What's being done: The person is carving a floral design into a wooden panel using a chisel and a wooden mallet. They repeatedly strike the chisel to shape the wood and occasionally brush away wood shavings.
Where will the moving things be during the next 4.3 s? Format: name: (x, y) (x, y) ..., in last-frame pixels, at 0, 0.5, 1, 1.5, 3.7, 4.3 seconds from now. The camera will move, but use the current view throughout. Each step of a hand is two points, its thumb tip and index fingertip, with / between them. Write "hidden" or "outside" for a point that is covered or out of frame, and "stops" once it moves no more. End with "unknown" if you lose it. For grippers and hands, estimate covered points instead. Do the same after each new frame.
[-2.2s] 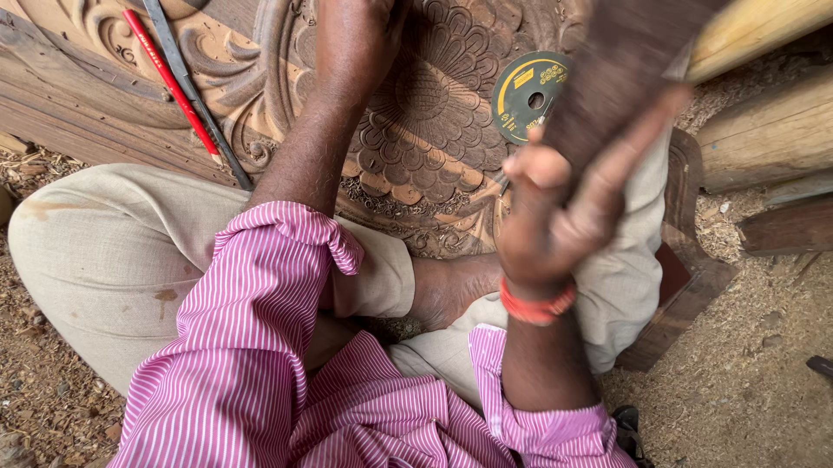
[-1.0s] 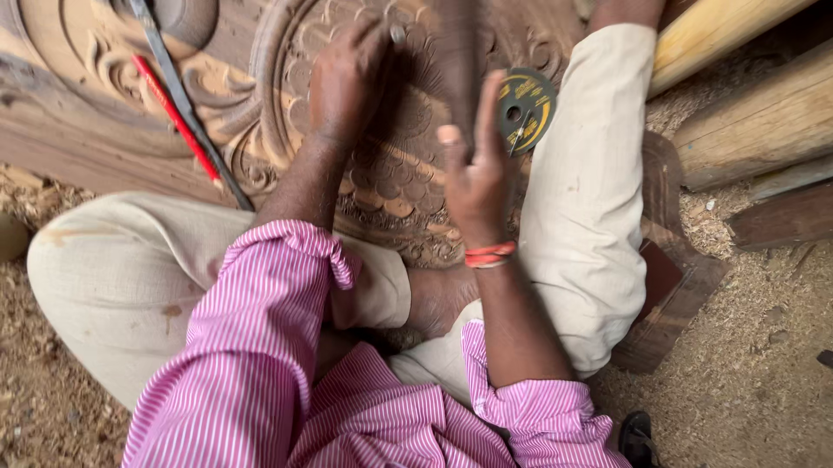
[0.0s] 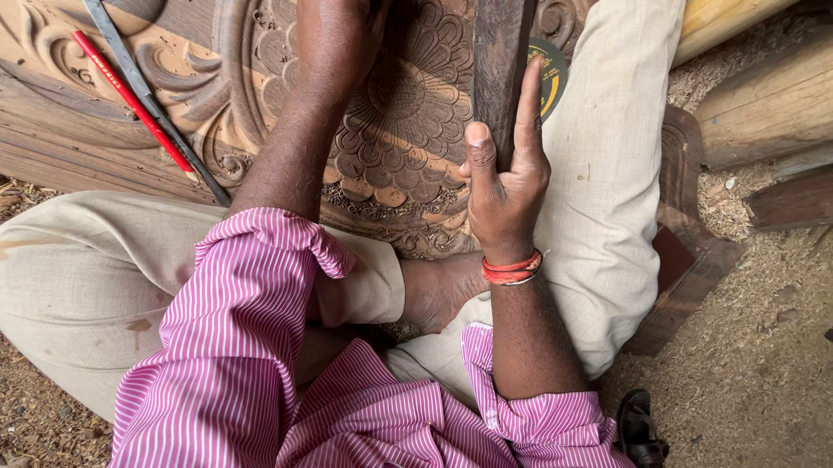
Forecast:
dark wooden mallet: (500, 58) (617, 65) (615, 63) (539, 42) (519, 44) (488, 35)
metal carving chisel: hidden hidden hidden outside hidden (433, 15)
right hand: (474, 128)/(539, 77) (518, 143)/(615, 92) (481, 122)/(564, 66) (466, 126)/(557, 86) (481, 95)/(551, 51) (469, 85)/(538, 28)

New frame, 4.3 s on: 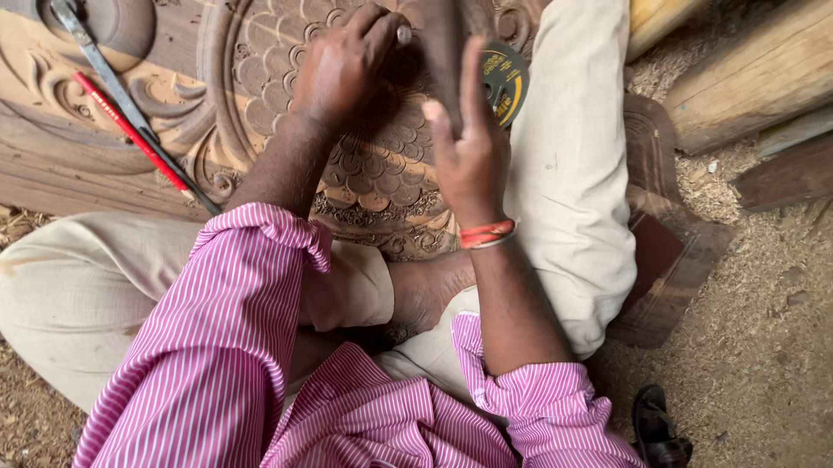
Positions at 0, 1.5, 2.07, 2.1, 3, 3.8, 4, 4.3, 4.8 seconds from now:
dark wooden mallet: (444, 45) (428, 124) (425, 155) (416, 156) (382, 147) (462, 101) (435, 117) (396, 143) (367, 161)
metal carving chisel: (402, 36) hidden hidden hidden (312, 65) (249, 91) (256, 94) hidden hidden
left hand: (382, 39)/(394, 15) (292, 73)/(295, 79) (292, 76)/(285, 67) (290, 78)/(284, 66) (300, 82)/(297, 63) (270, 101)/(272, 95) (276, 102)/(275, 91) (279, 105)/(272, 99) (284, 102)/(277, 95)
right hand: (435, 94)/(487, 34) (419, 179)/(461, 115) (394, 213)/(456, 155) (388, 213)/(451, 164) (381, 208)/(427, 181) (449, 155)/(495, 93) (428, 169)/(469, 108) (400, 193)/(434, 123) (383, 220)/(412, 148)

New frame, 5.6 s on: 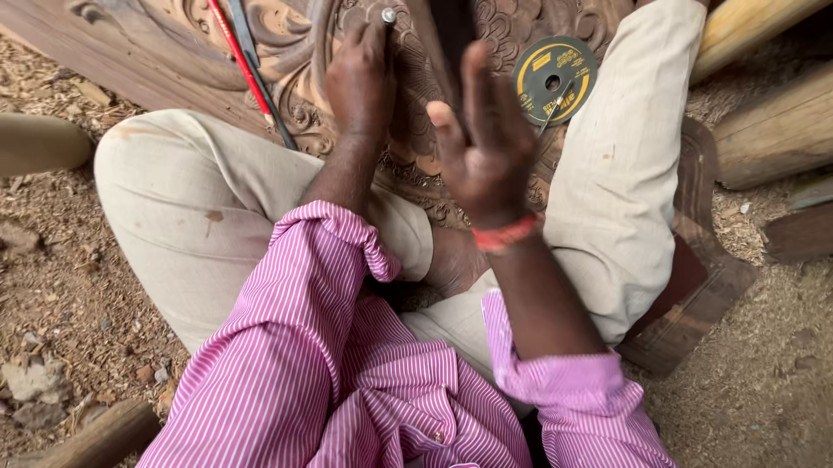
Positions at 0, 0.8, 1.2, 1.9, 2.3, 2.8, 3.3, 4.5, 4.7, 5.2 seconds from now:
dark wooden mallet: (445, 36) (532, 47) (534, 66) (525, 97) (432, 82) (485, 74) (513, 69) (453, 102) (415, 84) (533, 103)
metal carving chisel: (388, 22) (326, 21) (354, 49) (366, 47) (383, 54) (353, 55) (354, 62) (381, 72) (374, 76) (360, 85)
left hand: (380, 41)/(373, 9) (350, 39)/(349, 29) (370, 56)/(366, 49) (379, 59)/(371, 56) (376, 75)/(369, 60) (363, 65)/(359, 65) (369, 72)/(367, 67) (379, 89)/(373, 72) (386, 97)/(382, 82) (373, 93)/(373, 84)
right hand: (422, 94)/(457, 30) (503, 104)/(558, 59) (514, 108)/(568, 61) (490, 157)/(572, 97) (436, 150)/(475, 87) (472, 130)/(526, 79) (495, 116)/(538, 71) (447, 164)/(497, 114) (424, 157)/(446, 95) (507, 153)/(553, 110)

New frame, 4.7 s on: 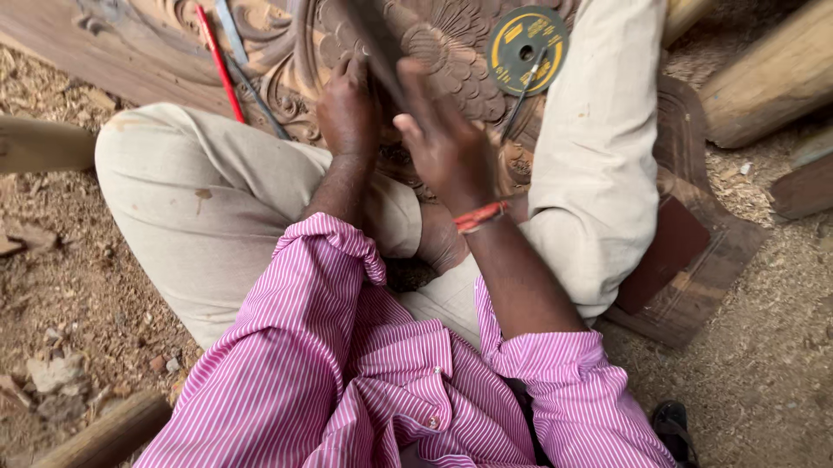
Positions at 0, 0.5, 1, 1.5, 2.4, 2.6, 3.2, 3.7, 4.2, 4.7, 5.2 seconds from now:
dark wooden mallet: (377, 45) (501, 56) (474, 62) (480, 67) (435, 67) (473, 54) (400, 40) (538, 69) (516, 82) (519, 85) (518, 90)
metal carving chisel: (349, 52) (335, 62) (356, 56) (377, 41) (388, 45) (388, 51) (384, 68) (407, 70) (401, 57) (394, 57) hidden
left hand: (363, 73)/(358, 58) (348, 69)/(348, 60) (370, 65)/(366, 68) (381, 49)/(372, 56) (389, 51)/(379, 50) (383, 60)/(377, 55) (384, 75)/(381, 75) (404, 77)/(404, 74) (405, 68)/(396, 70) (397, 68)/(394, 68) (406, 64)/(406, 64)
right hand: (397, 121)/(409, 53) (478, 109)/(524, 63) (463, 112)/(501, 64) (467, 106)/(508, 59) (444, 110)/(484, 52) (445, 107)/(493, 54) (417, 121)/(450, 66) (509, 104)/(562, 68) (495, 105)/(548, 65) (497, 108)/(546, 73) (499, 106)/(545, 72)

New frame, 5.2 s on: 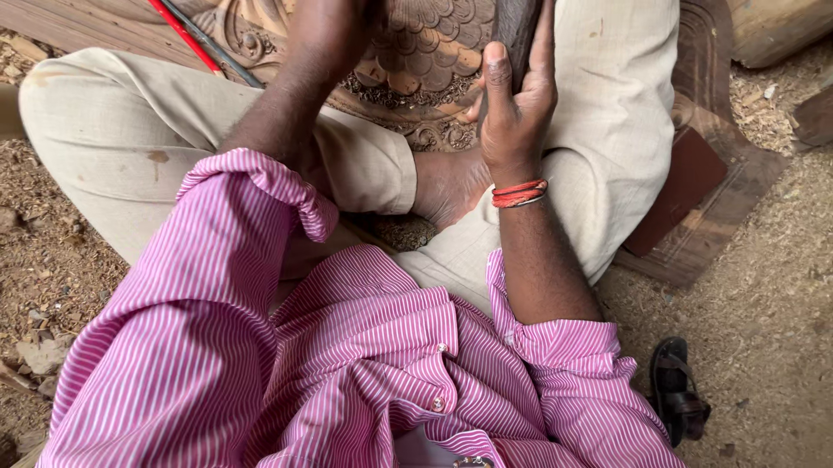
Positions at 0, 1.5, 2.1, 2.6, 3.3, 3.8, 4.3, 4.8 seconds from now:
dark wooden mallet: (515, 26) (453, 6) (530, 28) (549, 39) (502, 34) outside outside (548, 1)
metal carving chisel: hidden (383, 11) (399, 3) (401, 8) (404, 14) (399, 24) (393, 33) outside
left hand: (385, 0)/(385, 0) (385, 10)/(374, 14) (392, 12)/(384, 10) unknown
right hand: (493, 49)/(549, 1) (441, 66)/outside (506, 55)/(567, 11) (510, 73)/(546, 30) (469, 81)/(488, 60) (412, 80)/(451, 16) (430, 60)/outside (500, 66)/(574, 28)

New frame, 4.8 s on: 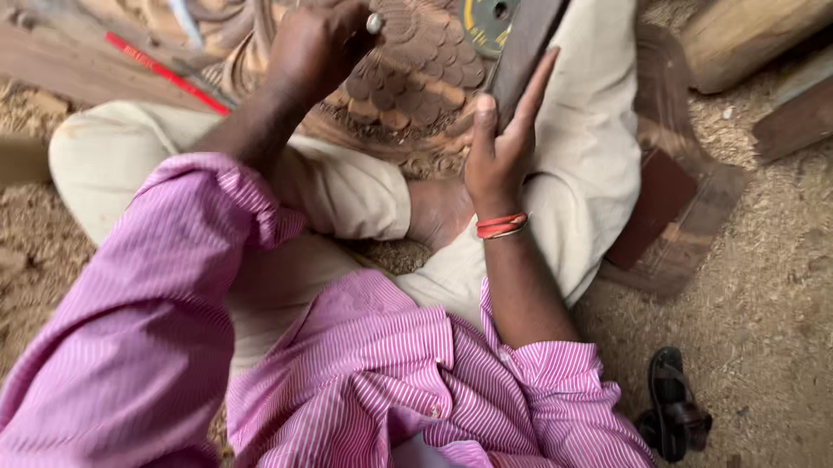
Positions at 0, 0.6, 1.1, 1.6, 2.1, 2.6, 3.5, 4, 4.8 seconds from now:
dark wooden mallet: (526, 45) (516, 57) (502, 57) (498, 60) (541, 45) outside (475, 68) (468, 78) (459, 89)
metal carving chisel: (372, 25) (401, 47) (406, 56) (427, 91) (450, 129) (352, 43) (368, 46) (384, 53) (387, 53)
left hand: (382, 42)/(362, 37) (403, 56)/(391, 52) (403, 61)/(395, 48) (356, 10)/(340, 19) (449, 128)/(449, 105) (371, 56)/(364, 39) (380, 62)/(376, 57) (386, 65)/(380, 55) (391, 66)/(382, 53)
right hand: (486, 103)/(552, 67) (483, 88)/(548, 52) (474, 90)/(535, 49) (476, 95)/(537, 47) (486, 119)/(559, 54) (492, 91)/(552, 33) (458, 133)/(498, 68) (453, 136)/(494, 71) (448, 140)/(489, 75)

